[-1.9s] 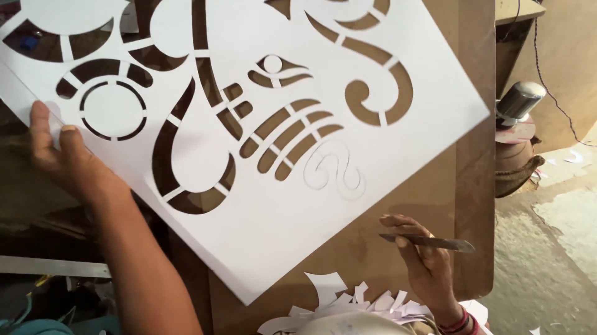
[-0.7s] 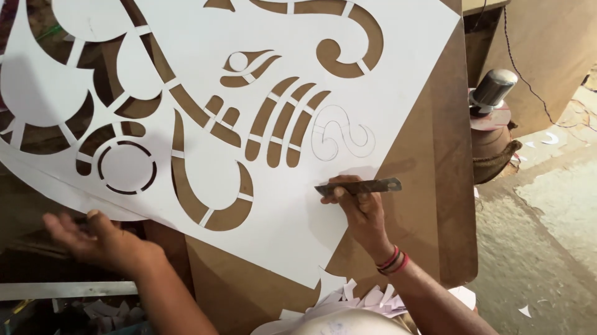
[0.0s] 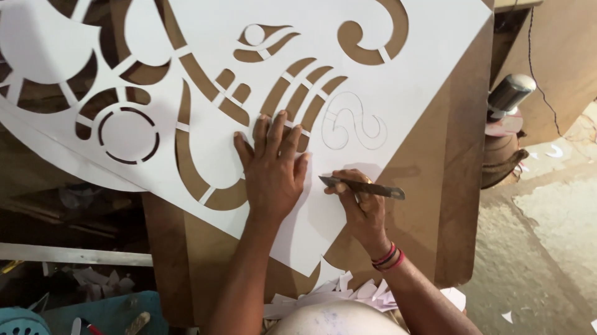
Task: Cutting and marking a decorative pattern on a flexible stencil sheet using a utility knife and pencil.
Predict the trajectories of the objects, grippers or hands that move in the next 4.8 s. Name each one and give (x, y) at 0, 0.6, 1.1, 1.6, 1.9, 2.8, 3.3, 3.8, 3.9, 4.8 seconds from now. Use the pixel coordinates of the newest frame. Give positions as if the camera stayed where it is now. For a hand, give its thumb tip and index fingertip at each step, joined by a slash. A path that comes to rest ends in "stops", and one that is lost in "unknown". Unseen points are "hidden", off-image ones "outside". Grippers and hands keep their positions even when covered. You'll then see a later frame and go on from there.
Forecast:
flat metal knife: (363, 187) (340, 253) (323, 278) (333, 287) stops
red pencil: (93, 329) (93, 329) (93, 329) (93, 329) hidden hidden (100, 324) outside outside (388, 193)
left hand: (306, 155)/(296, 127) (303, 145)/(291, 119) (311, 133)/(303, 104) (280, 169)/(267, 149) (147, 226)/(140, 213) (196, 183)/(189, 175) (94, 289)/(86, 290) (100, 304)/(88, 306) (94, 312)/(71, 306) (373, 210)/(381, 181)
right hand: (339, 185)/(335, 175) (350, 265)/(362, 265) (352, 257)/(354, 246) (337, 203)/(339, 178) (323, 216)/(321, 195) (326, 230)/(324, 209) (323, 200)/(326, 180) (330, 216)/(330, 199) (328, 218)/(327, 200) (350, 227)/(351, 226)

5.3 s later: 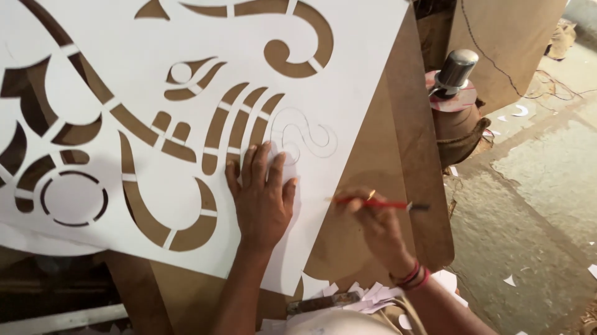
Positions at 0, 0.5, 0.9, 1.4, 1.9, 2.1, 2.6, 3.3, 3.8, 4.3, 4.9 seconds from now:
white stencil sheet: (160, 142) (162, 140) (139, 142) (131, 144) stops
red pencil: (381, 203) (359, 202) (320, 240) (342, 179) (332, 169) (331, 168) (328, 168) (327, 170) (336, 171) (329, 165) (332, 167)
left hand: (295, 179)/(280, 154) (290, 178)/(264, 149) (267, 182)/(237, 153) (245, 187)/(214, 161) stops
right hand: (351, 204)/(342, 200) (363, 198)/(356, 177) (316, 235)/(313, 212) (329, 174)/(321, 172) (324, 162)/(320, 158) (323, 162)/(320, 158) (321, 163)/(317, 159) (318, 163)/(315, 160) (325, 166)/(323, 162) (322, 159)/(319, 155) (323, 160)/(320, 156)

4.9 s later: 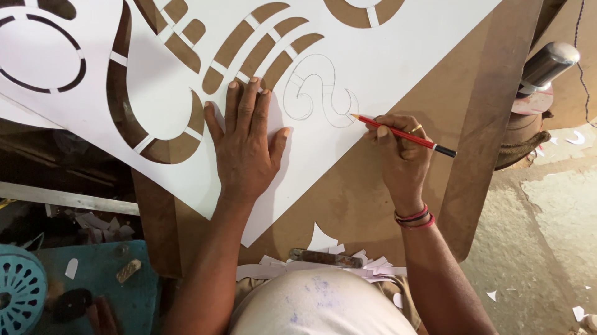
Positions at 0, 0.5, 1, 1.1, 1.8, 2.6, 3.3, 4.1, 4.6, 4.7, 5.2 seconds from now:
flat metal knife: (326, 258) (326, 258) (326, 258) (326, 258) (326, 258) (326, 258) (326, 258) (326, 258) (326, 258) (326, 258) (351, 254)
red pencil: (404, 135) (409, 141) (339, 175) (340, 174) (319, 160) (104, 263) (112, 276) stops
left hand: (289, 128)/(265, 90) (289, 127)/(264, 89) (294, 132)/(270, 90) (299, 133)/(277, 93) (324, 188)/(318, 158) (124, 266)/(113, 263) (189, 194)/(154, 171) (182, 198)/(170, 180) (223, 193)/(198, 161) (228, 192)/(205, 158) (237, 210)/(223, 169)
right hand: (382, 126)/(380, 121) (387, 132)/(387, 127) (331, 173)/(325, 153) (338, 168)/(328, 148) (323, 154)/(310, 131) (322, 151)/(320, 121) (325, 178)/(319, 149) (348, 178)/(345, 150) (357, 191)/(349, 175) (349, 223)/(346, 210) (356, 272)/(353, 260)

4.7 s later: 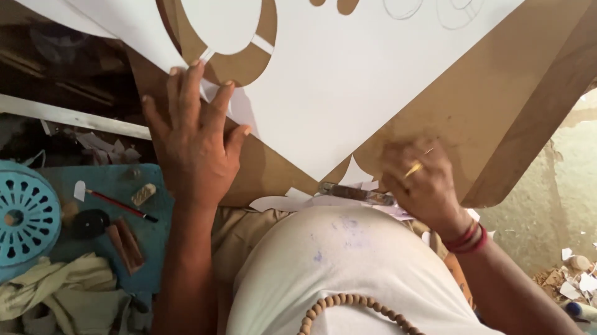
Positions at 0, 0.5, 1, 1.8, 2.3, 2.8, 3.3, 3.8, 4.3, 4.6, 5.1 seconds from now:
flat metal knife: (355, 194) (383, 205) (487, 151) (519, 67) outside outside outside outside outside outside outside
left hand: (251, 130)/(227, 86) (261, 152)/(248, 102) (268, 149)/(244, 103) (338, 68)/(331, 13) (337, 66)/(328, 18) stops
right hand: (383, 172)/(383, 158) (382, 223)/(379, 211) (449, 176)/(453, 172) (455, 64)/(459, 44) outside outside outside (419, 3)/(408, 4) outside outside outside

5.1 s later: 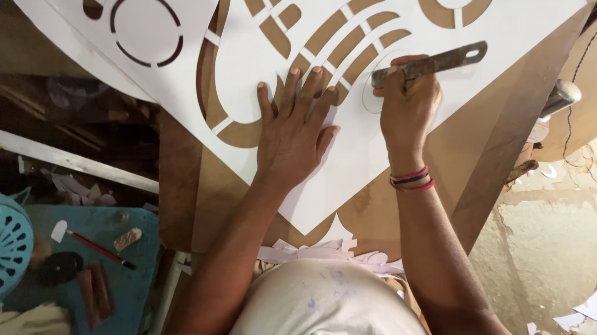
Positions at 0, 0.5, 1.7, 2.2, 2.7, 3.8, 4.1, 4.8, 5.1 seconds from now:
flat metal knife: (430, 64) (428, 63) (419, 67) (417, 71) (412, 74) (402, 78) (400, 80) (390, 88) (388, 90)
left hand: (335, 128)/(330, 91) (348, 140)/(331, 90) (348, 138)/(330, 87) (347, 138)/(330, 88) (346, 137)/(329, 89) (347, 139)/(329, 89) (347, 138)/(330, 89) (352, 126)/(339, 71) (352, 125)/(340, 67)
right hand: (398, 72)/(393, 68) (395, 69)/(389, 69) (389, 77)/(382, 77) (388, 82)/(382, 80) (385, 86)/(378, 84) (380, 95)/(377, 92) (381, 97)/(377, 92) (318, 104)/(321, 102) (314, 112)/(311, 110)

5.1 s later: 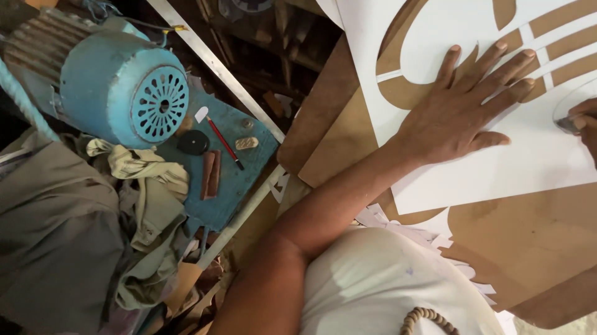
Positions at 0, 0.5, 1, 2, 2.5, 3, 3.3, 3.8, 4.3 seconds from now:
flat metal knife: (573, 123) outside outside outside outside outside outside (572, 134) (583, 130)
left hand: (501, 144)/(523, 83) (479, 160)/(490, 106) (485, 160)/(491, 108) (483, 161)/(501, 111) (483, 161)/(498, 112) (483, 162)/(499, 114) (484, 162)/(500, 114) (481, 166)/(504, 116) (480, 167)/(507, 124)
right hand: (467, 115)/(465, 112) outside (591, 182)/(591, 165) (570, 131)/(563, 124) (555, 134)/(550, 127) (557, 132)/(553, 129) (556, 135)/(552, 131) (570, 135)/(544, 123) (551, 132)/(545, 123)

